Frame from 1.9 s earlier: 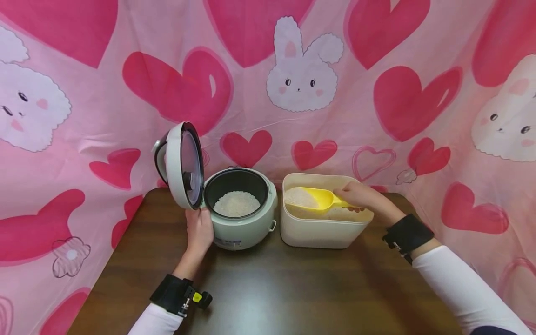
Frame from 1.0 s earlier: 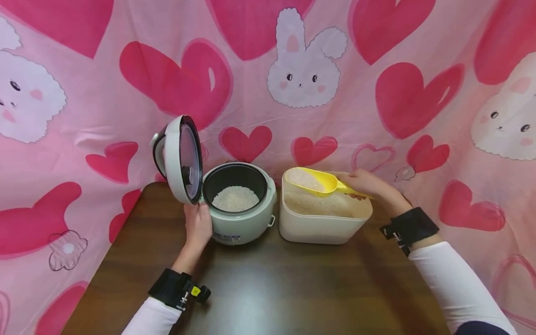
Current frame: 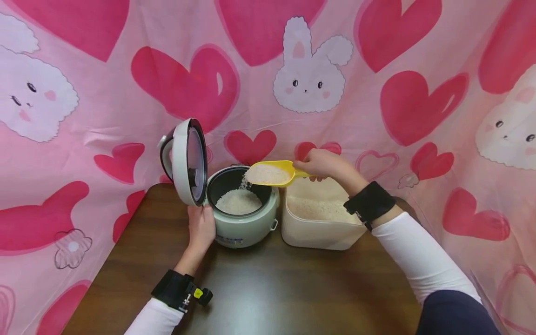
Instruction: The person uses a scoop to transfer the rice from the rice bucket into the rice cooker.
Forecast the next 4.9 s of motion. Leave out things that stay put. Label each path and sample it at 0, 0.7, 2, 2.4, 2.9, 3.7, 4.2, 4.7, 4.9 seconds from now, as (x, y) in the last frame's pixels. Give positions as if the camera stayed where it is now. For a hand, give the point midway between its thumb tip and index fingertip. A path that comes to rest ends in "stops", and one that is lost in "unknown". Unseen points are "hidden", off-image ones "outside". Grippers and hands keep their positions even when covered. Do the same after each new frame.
yellow plastic scoop: (282, 173) (274, 176) (267, 171) (269, 170) (274, 175) (325, 182) (349, 191) (354, 203) (352, 204)
right hand: (302, 173) (292, 179) (282, 174) (283, 172) (291, 181) (344, 191) (367, 197) (366, 198) (361, 198)

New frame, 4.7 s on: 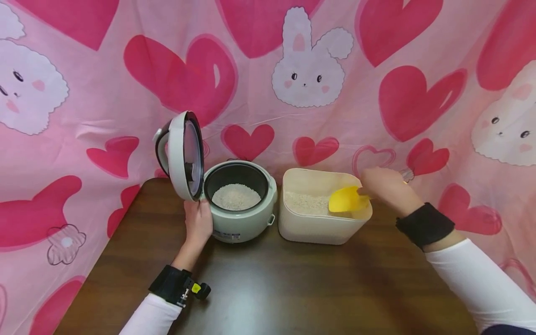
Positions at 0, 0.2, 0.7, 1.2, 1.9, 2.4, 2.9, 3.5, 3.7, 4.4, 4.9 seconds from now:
yellow plastic scoop: (352, 198) (350, 200) (342, 200) (342, 199) (322, 201) (314, 201) (316, 200) (322, 194) (326, 193) (327, 189) (312, 182)
right hand: (363, 194) (359, 193) (350, 194) (352, 196) (333, 201) (326, 201) (330, 201) (338, 196) (343, 196) (346, 194) (330, 186)

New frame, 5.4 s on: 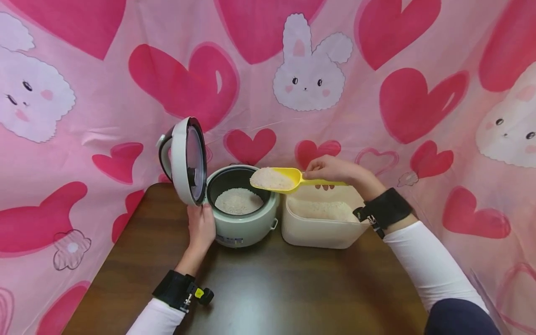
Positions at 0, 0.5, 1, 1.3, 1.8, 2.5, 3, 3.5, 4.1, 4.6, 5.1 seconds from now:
yellow plastic scoop: (290, 180) (281, 174) (276, 173) (270, 173) (266, 172) (279, 171) (313, 177) (343, 188) (352, 207) (353, 208) (348, 211)
right hand: (307, 181) (298, 175) (293, 174) (289, 176) (282, 174) (299, 175) (332, 180) (364, 191) (367, 202) (362, 198) (353, 206)

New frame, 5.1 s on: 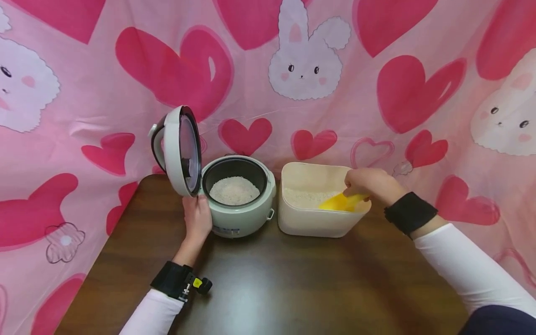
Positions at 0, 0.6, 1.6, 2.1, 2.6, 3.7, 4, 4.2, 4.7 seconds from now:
yellow plastic scoop: (344, 202) (334, 204) (325, 205) (323, 204) (321, 204) (323, 196) (325, 194) (327, 191) (330, 186)
right hand: (349, 197) (339, 204) (332, 206) (327, 206) (327, 205) (342, 195) (343, 193) (347, 191) (351, 189)

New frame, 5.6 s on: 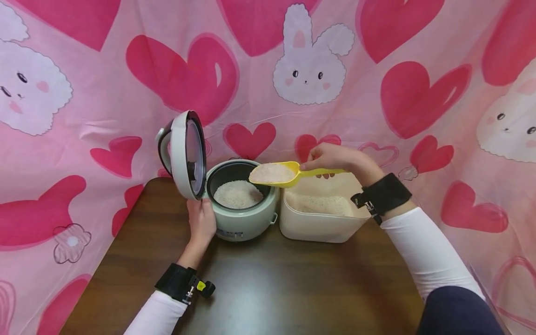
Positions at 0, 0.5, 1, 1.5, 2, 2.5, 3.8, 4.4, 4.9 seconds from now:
yellow plastic scoop: (288, 174) (281, 170) (277, 168) (270, 167) (273, 165) (272, 165) (323, 173) (347, 189) (352, 193)
right hand: (308, 172) (298, 164) (293, 163) (285, 165) (292, 161) (292, 162) (342, 179) (365, 192) (366, 188)

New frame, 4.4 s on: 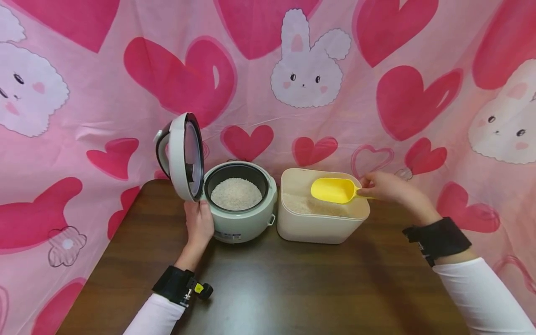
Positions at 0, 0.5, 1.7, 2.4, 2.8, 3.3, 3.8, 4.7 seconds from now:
yellow plastic scoop: (344, 191) (349, 195) (335, 204) (319, 205) (314, 204) (315, 202) (321, 198) (328, 196)
right hand: (362, 194) (362, 190) (349, 202) (333, 206) (328, 206) (329, 201) (340, 198) (349, 197)

